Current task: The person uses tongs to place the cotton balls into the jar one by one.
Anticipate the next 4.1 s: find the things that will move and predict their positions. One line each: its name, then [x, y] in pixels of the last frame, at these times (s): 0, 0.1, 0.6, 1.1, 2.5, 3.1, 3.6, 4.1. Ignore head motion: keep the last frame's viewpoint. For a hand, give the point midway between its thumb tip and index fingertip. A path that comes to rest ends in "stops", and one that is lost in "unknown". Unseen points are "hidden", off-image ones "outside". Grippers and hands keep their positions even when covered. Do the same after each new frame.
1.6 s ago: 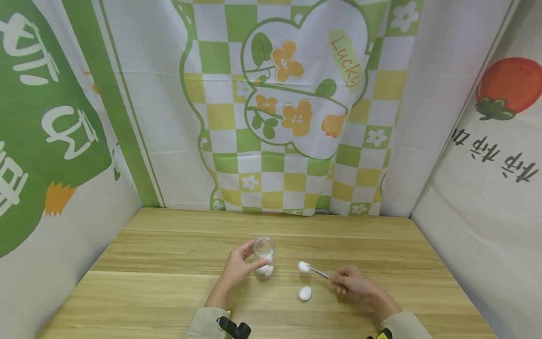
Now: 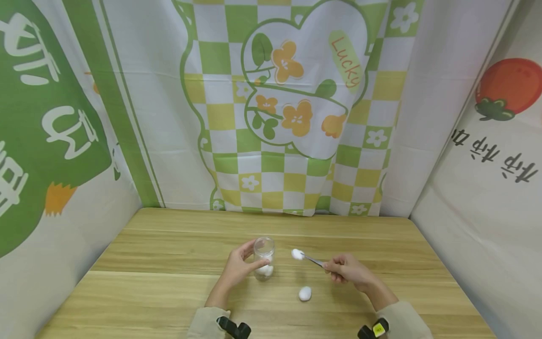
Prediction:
metal tongs: [319, 264] [318, 263] [315, 260] [312, 257] [296, 249] [291, 249] stops
white cotton ball: [297, 254] [297, 254] [293, 251] [290, 247] [274, 241] [269, 241] stops
right hand: [316, 267] [316, 267] [313, 263] [310, 261] [295, 255] [290, 255] stops

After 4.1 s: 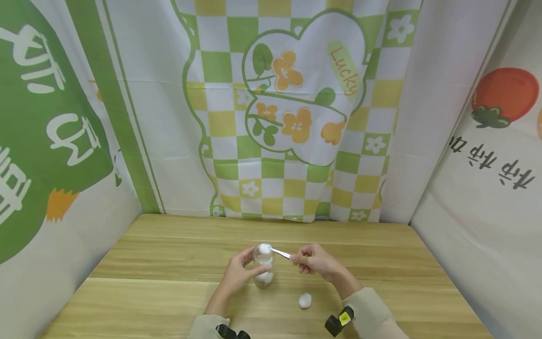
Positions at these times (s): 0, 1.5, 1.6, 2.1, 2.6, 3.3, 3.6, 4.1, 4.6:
metal tongs: [287, 255] [306, 259] [307, 259] [313, 266] [318, 270] [323, 278] [324, 282] [328, 288] [329, 293]
right hand: [286, 260] [300, 263] [301, 263] [306, 268] [311, 273] [316, 280] [319, 284] [322, 291] [324, 295]

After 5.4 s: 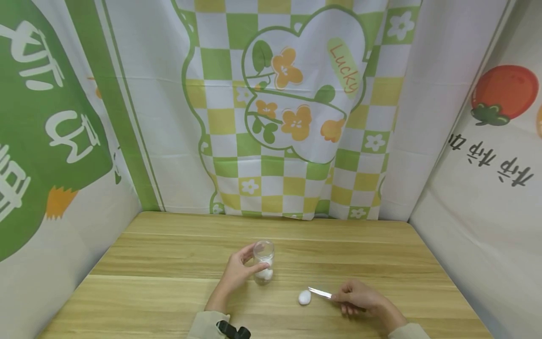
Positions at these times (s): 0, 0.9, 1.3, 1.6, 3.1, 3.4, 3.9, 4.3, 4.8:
metal tongs: [330, 296] [328, 299] [326, 298] [326, 297] [324, 276] [323, 274] [321, 271] [318, 269] [313, 266]
white cotton ball: [305, 298] [304, 296] [302, 294] [302, 292] [300, 270] [299, 267] [297, 264] [294, 263] [289, 259]
right hand: [327, 300] [322, 302] [321, 300] [321, 298] [318, 279] [318, 277] [315, 273] [312, 271] [308, 269]

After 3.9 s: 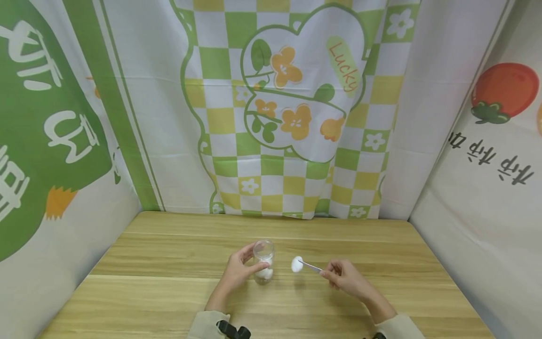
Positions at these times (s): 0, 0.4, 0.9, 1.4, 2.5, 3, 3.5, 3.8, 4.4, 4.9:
metal tongs: [321, 270] [317, 269] [312, 265] [311, 263] [303, 258] [301, 256] [296, 253] [294, 252] [290, 250] [288, 254]
white cotton ball: [297, 264] [294, 262] [289, 258] [287, 256] [280, 251] [277, 249] [274, 247] [271, 245] [267, 245] [265, 247]
right hand: [315, 273] [312, 270] [308, 268] [307, 266] [300, 262] [297, 260] [293, 256] [291, 256] [286, 255] [284, 257]

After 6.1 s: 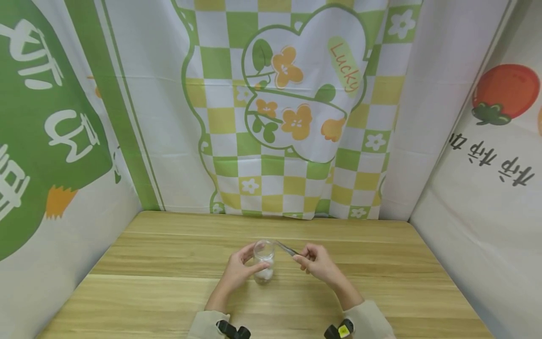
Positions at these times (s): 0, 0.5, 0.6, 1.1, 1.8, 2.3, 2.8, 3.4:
metal tongs: [295, 254] [299, 256] [299, 256] [302, 267] [306, 272] [309, 281] stops
right hand: [290, 258] [291, 259] [291, 259] [290, 265] [295, 269] [298, 277] stops

